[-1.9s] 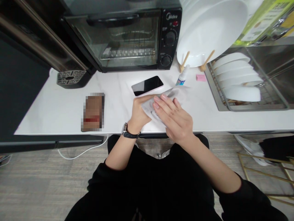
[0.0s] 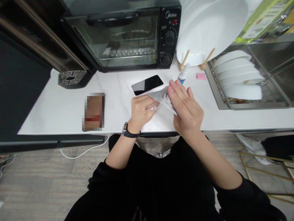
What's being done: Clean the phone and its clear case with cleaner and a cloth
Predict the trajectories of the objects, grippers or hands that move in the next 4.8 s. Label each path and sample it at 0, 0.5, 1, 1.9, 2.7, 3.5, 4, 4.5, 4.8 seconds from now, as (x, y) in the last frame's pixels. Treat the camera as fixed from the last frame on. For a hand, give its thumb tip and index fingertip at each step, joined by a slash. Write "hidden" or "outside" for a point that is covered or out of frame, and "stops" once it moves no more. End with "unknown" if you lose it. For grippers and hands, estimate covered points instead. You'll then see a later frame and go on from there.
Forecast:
gray cleaning cloth: (165, 99) (159, 101) (159, 102) (160, 103) (169, 111) (164, 106) (160, 118) (162, 103) (160, 115)
left hand: (161, 100)/(153, 111) (161, 102)/(149, 113) (161, 103)/(150, 112) (161, 103)/(151, 113) (163, 107)/(137, 86) (151, 102)/(154, 93) (147, 98)/(150, 90) (148, 99)/(154, 88) (144, 101)/(146, 90)
right hand: (181, 106)/(170, 88) (163, 117)/(155, 102) (165, 118)/(155, 102) (164, 120)/(157, 102) (176, 118)/(172, 110) (152, 125)/(156, 103) (145, 157)/(150, 119) (142, 130)/(151, 99) (145, 143)/(154, 112)

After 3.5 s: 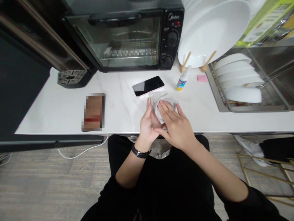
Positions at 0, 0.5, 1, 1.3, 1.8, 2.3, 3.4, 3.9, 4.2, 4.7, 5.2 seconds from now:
gray cleaning cloth: (165, 107) (161, 120) (163, 104) (161, 116) (158, 108) (165, 101) (159, 102) (164, 112) (159, 101) (165, 113) (160, 109)
left hand: (152, 103)/(155, 94) (148, 100)/(151, 91) (149, 100)/(155, 89) (145, 102)/(147, 91) (146, 102)/(150, 92) (147, 101)/(150, 91) (146, 104)/(148, 95) (147, 101)/(151, 92) (148, 103)/(151, 92) (146, 101)/(148, 91) unknown
right hand: (153, 127)/(157, 104) (146, 159)/(150, 121) (143, 131)/(152, 101) (145, 145)/(154, 114) (138, 141)/(147, 109) (149, 119)/(159, 95) (140, 123)/(150, 98) (151, 132)/(159, 106) (144, 120)/(153, 95) (149, 135)/(158, 109) (141, 141)/(149, 109)

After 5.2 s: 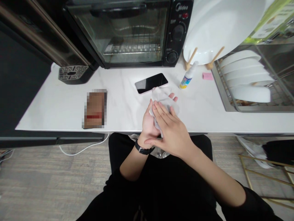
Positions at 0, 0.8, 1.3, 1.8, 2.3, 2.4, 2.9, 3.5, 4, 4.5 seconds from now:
clear phone case: (160, 107) (161, 108) (163, 107) (161, 106) (164, 107) (162, 109) (166, 108) (162, 106) (162, 109) (165, 109)
gray cleaning cloth: (164, 107) (166, 100) (172, 111) (163, 114) (168, 99) (165, 100) (172, 116) (165, 120) (165, 103) (169, 109)
right hand: (144, 139)/(153, 106) (146, 122)/(157, 92) (158, 132)/(168, 104) (142, 146)/(152, 111) (157, 114)/(166, 89) (152, 118)/(161, 91) (159, 137)/(169, 107) (150, 150)/(160, 116) (150, 126)/(158, 96) (157, 127)/(168, 99)

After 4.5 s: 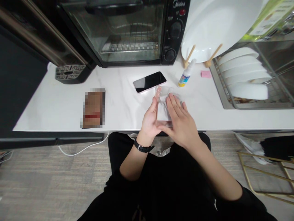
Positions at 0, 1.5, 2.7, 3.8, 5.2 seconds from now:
clear phone case: (163, 107) (160, 106) (152, 108) (149, 96) (149, 96)
gray cleaning cloth: (167, 107) (164, 96) (167, 133) (209, 104) (163, 113)
pink smartphone: (149, 82) (149, 82) (149, 82) (152, 79) (168, 106)
left hand: (155, 96)/(159, 88) (154, 96)/(160, 87) (143, 94)/(143, 83) (159, 83)/(155, 70) (161, 103)/(175, 97)
right hand: (155, 126)/(166, 98) (151, 115)/(162, 89) (176, 132)/(165, 126) (214, 103)/(211, 115) (150, 136)/(159, 103)

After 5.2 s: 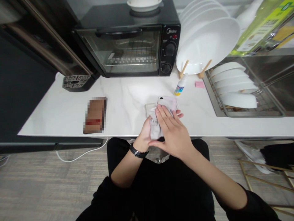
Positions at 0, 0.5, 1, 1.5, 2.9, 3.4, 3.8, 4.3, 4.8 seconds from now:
gray cleaning cloth: (159, 120) (165, 110) (164, 121) (158, 123) (154, 107) (167, 104) (156, 119) (165, 98) (158, 122)
left hand: (158, 110)/(171, 105) (157, 108)/(167, 103) (152, 103)/(167, 99) (154, 103)/(169, 100) (149, 110)/(156, 103) (155, 105)/(165, 99) (152, 104)/(164, 99) (156, 104)/(165, 99) (152, 103)/(166, 98)
right hand: (147, 141)/(155, 110) (153, 123)/(165, 97) (153, 141)/(164, 111) (143, 148)/(154, 117) (140, 133)/(152, 108) (155, 123)/(166, 100) (143, 147)/(152, 120) (156, 120)/(164, 96) (149, 151)/(157, 123)

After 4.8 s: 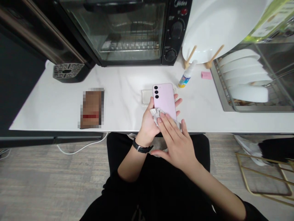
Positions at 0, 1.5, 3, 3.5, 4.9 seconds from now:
gray cleaning cloth: (160, 117) (162, 99) (159, 95) (171, 89) (168, 108)
right hand: (150, 147)/(159, 118) (144, 130)/(158, 101) (144, 129)/(156, 100) (155, 119)/(169, 93) (153, 141)/(166, 112)

